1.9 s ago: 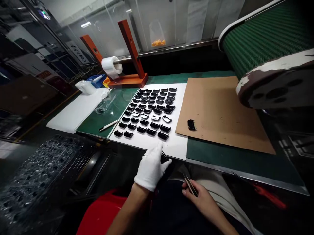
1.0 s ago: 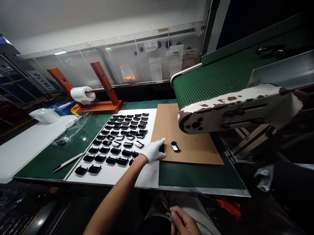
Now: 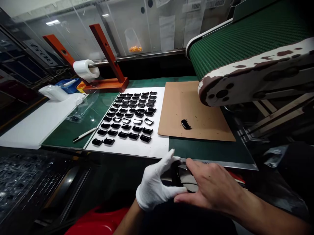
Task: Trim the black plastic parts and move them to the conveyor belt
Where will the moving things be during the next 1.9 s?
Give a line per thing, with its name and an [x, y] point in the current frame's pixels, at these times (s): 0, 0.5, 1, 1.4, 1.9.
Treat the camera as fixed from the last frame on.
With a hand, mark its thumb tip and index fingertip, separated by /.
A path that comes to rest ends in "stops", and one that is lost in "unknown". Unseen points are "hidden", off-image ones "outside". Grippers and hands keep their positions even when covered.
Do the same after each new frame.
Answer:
left hand: [186, 192]/[173, 150] [187, 190]/[174, 152] [189, 188]/[177, 154] [189, 186]/[176, 155] [186, 183]/[175, 155]

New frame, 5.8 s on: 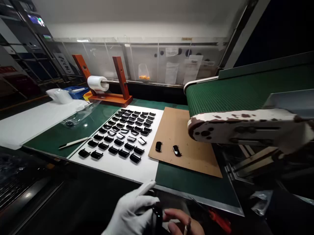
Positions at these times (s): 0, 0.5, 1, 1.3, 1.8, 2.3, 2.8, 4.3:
glossy black plastic part: [157, 219] [173, 219] [183, 210] [186, 212] [192, 230] [187, 224] outside [198, 161]
glossy black plastic part: hidden [153, 214] [158, 211] [159, 212] [158, 234] [165, 230] [162, 226] [182, 203]
slim metal trimming knife: hidden hidden [192, 207] [195, 211] [195, 222] [195, 234] outside [208, 223]
left hand: [153, 207]/[159, 200] [159, 212]/[163, 203] [168, 230]/[171, 182] [168, 223]/[170, 182] outside/[164, 202] outside/[165, 197] outside/[175, 213] [176, 209]/[191, 188]

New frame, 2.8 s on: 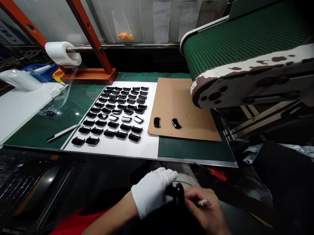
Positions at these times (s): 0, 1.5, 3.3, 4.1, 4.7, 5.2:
glossy black plastic part: [180, 196] [197, 131] stops
glossy black plastic part: [169, 191] [185, 170] [168, 165] [164, 185] stops
slim metal trimming knife: [201, 203] [210, 181] hidden [174, 170] [174, 171] [174, 174]
left hand: [171, 196]/[180, 178] [180, 174]/[194, 156] [177, 175]/[171, 145] [178, 203]/[168, 156] [180, 199]/[170, 156] [180, 199]/[170, 158]
right hand: [179, 199]/[179, 204] [193, 168]/[189, 167] [267, 170]/[256, 168] [164, 221]/[179, 183] [167, 218]/[181, 182] [167, 212]/[180, 182]

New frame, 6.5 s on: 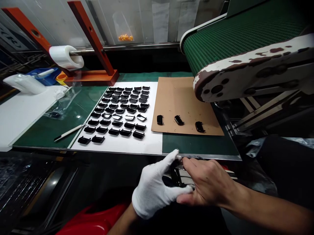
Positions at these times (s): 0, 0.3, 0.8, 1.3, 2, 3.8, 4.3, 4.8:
glossy black plastic part: [175, 175] [175, 175] [174, 174] [174, 170] [171, 171] [169, 126] stops
slim metal trimming knife: [182, 163] [182, 164] [181, 167] [182, 169] [192, 176] [197, 172] [200, 168] [203, 162]
left hand: [189, 189]/[177, 150] [189, 188]/[178, 150] [189, 186]/[176, 150] [187, 182]/[175, 150] [179, 175]/[173, 147] [170, 134]/[170, 115] [205, 139]/[204, 115] [206, 139]/[204, 114]
right hand: [178, 202]/[186, 174] [178, 201]/[187, 174] [177, 199]/[187, 176] [176, 192]/[187, 175] [178, 177]/[177, 176] [192, 173]/[183, 168] unknown

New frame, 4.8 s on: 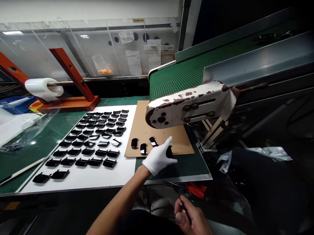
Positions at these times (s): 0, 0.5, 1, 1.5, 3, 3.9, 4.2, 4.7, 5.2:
glossy black plastic part: [169, 152] [152, 191] [147, 192] [149, 192] [147, 191] [144, 187] [143, 186] [137, 189] [134, 188]
slim metal trimming knife: [163, 193] [164, 186] [158, 187] [157, 188] [155, 185] [152, 186] [151, 188] [160, 207] [178, 149]
left hand: [176, 162]/[172, 137] [164, 211]/[152, 161] [159, 209]/[149, 164] [159, 205]/[149, 165] [158, 205]/[148, 164] [155, 197]/[146, 163] [154, 196]/[145, 162] [148, 197]/[137, 166] [144, 193]/[133, 162]

